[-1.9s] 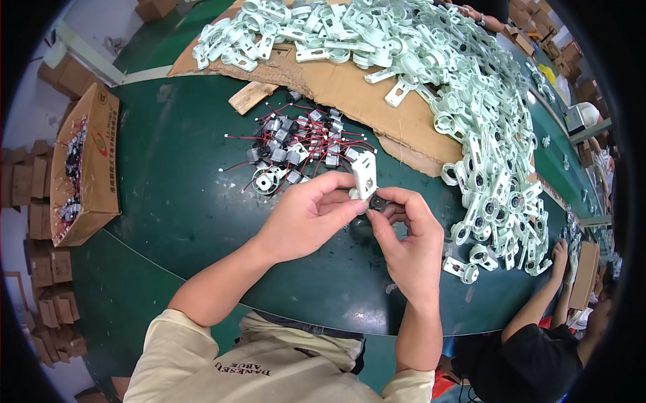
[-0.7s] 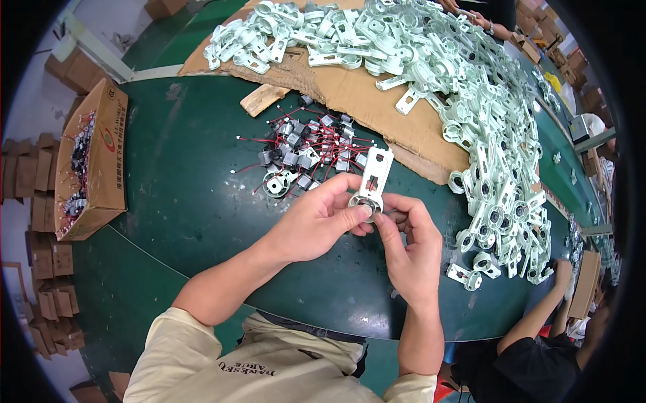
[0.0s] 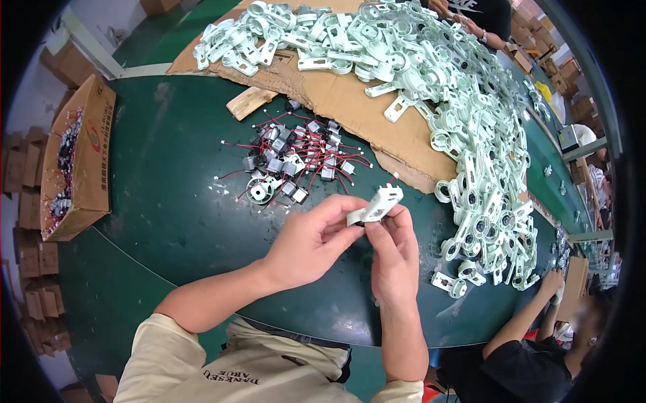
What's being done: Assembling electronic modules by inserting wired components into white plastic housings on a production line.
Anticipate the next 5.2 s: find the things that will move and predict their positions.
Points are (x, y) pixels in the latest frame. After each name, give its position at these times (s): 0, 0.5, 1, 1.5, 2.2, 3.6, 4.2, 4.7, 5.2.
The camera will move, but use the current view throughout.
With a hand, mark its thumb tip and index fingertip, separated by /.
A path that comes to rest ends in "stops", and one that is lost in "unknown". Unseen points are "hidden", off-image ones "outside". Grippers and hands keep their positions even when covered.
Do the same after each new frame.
white plastic housing: (376, 207) (379, 208) (377, 199) (364, 194) (417, 198) stops
left hand: (358, 230)/(364, 205) (358, 233)/(362, 207) (358, 224)/(363, 201) (354, 234)/(352, 195) (354, 239)/(361, 233) (357, 230)/(343, 156) (359, 240)/(370, 211) (382, 270)/(369, 263) (384, 282)/(368, 278)
right hand: (371, 220)/(374, 205) (370, 220)/(373, 204) (364, 222)/(370, 203) (363, 219)/(371, 206) (372, 224)/(379, 205) (380, 223)/(391, 202) (379, 222)/(391, 201) (392, 204)/(403, 179) (352, 188)/(354, 172)

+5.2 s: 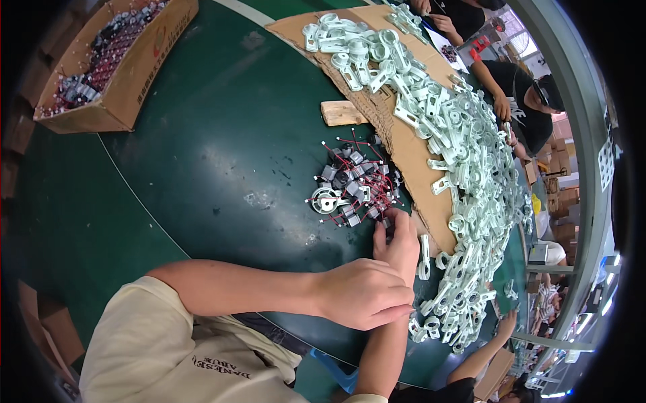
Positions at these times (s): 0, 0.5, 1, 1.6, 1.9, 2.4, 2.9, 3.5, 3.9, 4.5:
white plastic housing: (336, 198) (336, 198) (349, 194) (345, 202) (349, 197) (377, 181) (381, 192) (380, 192) (397, 222) (401, 237)
small motor with red wires: hidden hidden hidden hidden hidden hidden (392, 245) (405, 264) (404, 278) (405, 284)
left hand: (406, 311)/(396, 306) (379, 246)/(395, 223) (343, 202)/(351, 180) (341, 182)/(346, 157) (326, 206)/(332, 186) (365, 206)/(365, 184) (372, 219)/(363, 206) (365, 223)/(379, 192) (388, 230)/(396, 225) (390, 250)/(399, 237)
right hand: (382, 227)/(390, 215) (385, 240)/(385, 229) (389, 240)/(397, 230) (377, 202)/(385, 190) (415, 241)/(413, 235) (333, 227)/(357, 220) (394, 250)/(406, 232) (412, 250)/(405, 242) (414, 262)/(411, 258) (394, 259)/(400, 267)

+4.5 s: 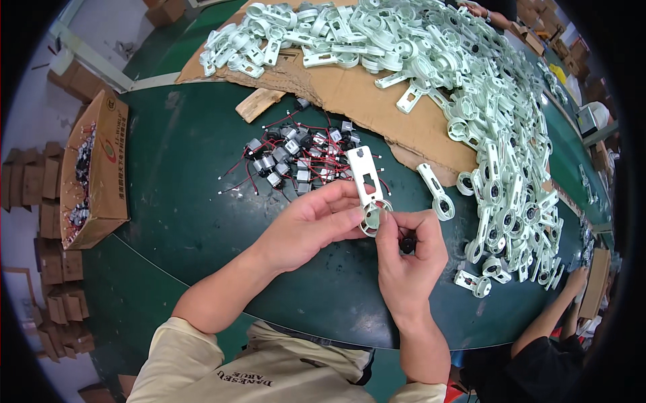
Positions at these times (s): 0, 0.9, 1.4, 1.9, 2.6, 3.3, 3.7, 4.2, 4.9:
white plastic housing: (369, 189) (366, 192) (369, 192) (369, 192) (368, 193) (382, 195) (365, 190) (369, 194) (348, 176)
small motor with red wires: (407, 243) (408, 245) (408, 246) (408, 247) (408, 245) (419, 246) (404, 244) (407, 246) (394, 227)
left hand: (358, 212)/(374, 190) (364, 219)/(370, 192) (364, 221)/(371, 195) (366, 223)/(374, 196) (366, 224)/(373, 195) (379, 225)/(387, 201) (364, 212)/(370, 190) (364, 218)/(372, 196) (346, 191)/(351, 172)
right hand: (379, 218)/(390, 225) (381, 221)/(388, 215) (382, 222)/(388, 221) (381, 221)/(387, 222) (383, 219)/(388, 221) (395, 222)/(397, 224) (381, 218)/(387, 213) (382, 218)/(391, 216) (381, 231)/(389, 211)

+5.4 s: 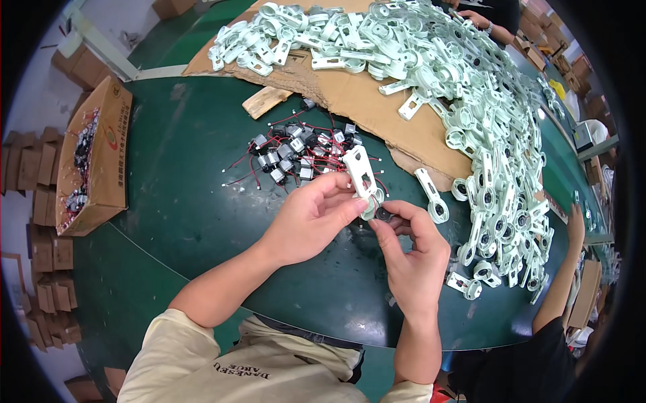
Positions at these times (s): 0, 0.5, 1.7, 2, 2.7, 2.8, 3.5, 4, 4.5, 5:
white plastic housing: (364, 181) (375, 184) (369, 190) (371, 189) (383, 186) (383, 188) (392, 202) (380, 194) (421, 185) (417, 192)
small motor with red wires: (383, 215) (382, 213) (367, 214) (369, 212) (378, 210) (378, 212) (379, 224) (379, 218) (418, 207) (425, 210)
left hand: (362, 205)/(357, 166) (364, 210)/(361, 181) (365, 221)/(377, 195) (367, 218)/(378, 198) (367, 220)/(378, 196) (367, 223)/(377, 194) (369, 231)/(382, 205) (366, 217)/(371, 202) (360, 224)/(364, 190) (358, 222)/(367, 193)
right hand: (374, 225)/(389, 206) (372, 224)/(387, 207) (379, 221)/(387, 206) (380, 221)/(387, 208) (387, 214)/(390, 200) (389, 212)/(390, 198) (384, 218)/(393, 205) (376, 219)/(384, 202) (418, 212)/(430, 201) (421, 209)/(435, 198)

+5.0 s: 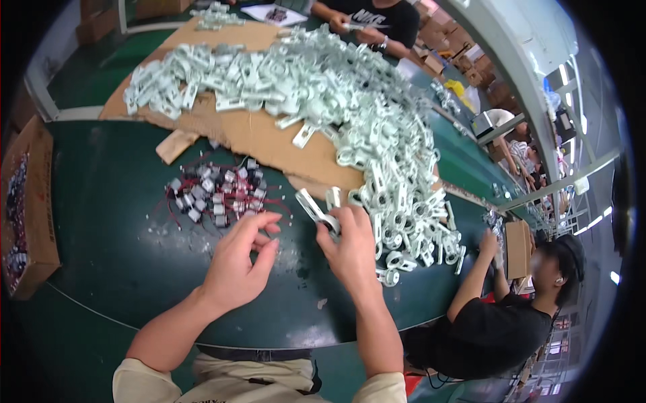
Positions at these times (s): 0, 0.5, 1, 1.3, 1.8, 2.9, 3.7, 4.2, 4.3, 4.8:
heap of white plastic housings: (406, 219) (413, 226) (430, 226) (443, 226) (424, 224) stops
left hand: (272, 247)/(275, 222) (346, 253)/(350, 208) (408, 262)/(416, 211) (399, 266)/(412, 221) (308, 248)/(315, 233) (286, 234)/(291, 222) (289, 238)/(293, 227) stops
right hand: (325, 226)/(335, 215) (392, 190)/(405, 181) (429, 196)/(431, 191) (387, 157)/(387, 154) (347, 150)/(368, 147) (376, 161)/(381, 146) (369, 170)/(380, 160) (397, 178)/(400, 165) (405, 178)/(412, 164) (384, 182)/(381, 172)

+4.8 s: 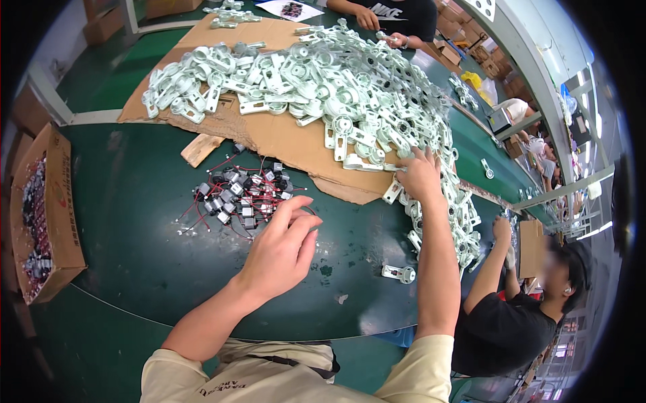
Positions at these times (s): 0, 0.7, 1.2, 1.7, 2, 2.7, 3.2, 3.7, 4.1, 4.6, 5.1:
white plastic housing: hidden (293, 187) (280, 193) (294, 198) (312, 204) (313, 211) (298, 202) (289, 193) (312, 206) (307, 208) (315, 211)
small motor with red wires: hidden hidden (309, 206) (341, 240) (341, 237) (340, 238) (334, 232) (326, 224) (324, 223) (313, 222) (318, 232)
left hand: (313, 236)/(316, 224) (289, 198)/(290, 180) (278, 203)/(277, 200) (293, 208)/(298, 202) (302, 217)/(309, 204) (311, 233)/(313, 214) (293, 207)/(294, 203) (285, 201)/(286, 189) (307, 221)/(311, 210) (318, 231)/(320, 207) (319, 232)/(325, 219)
right hand: (401, 176)/(399, 166) (303, 189)/(302, 180) (313, 218)/(315, 223) (340, 211)/(335, 205) (318, 226)/(322, 222) (319, 226)/(324, 224) (315, 230)/(320, 218) (326, 229)/(332, 213) (318, 234)/(324, 217) (332, 228)/(333, 216) (328, 229)/(329, 217)

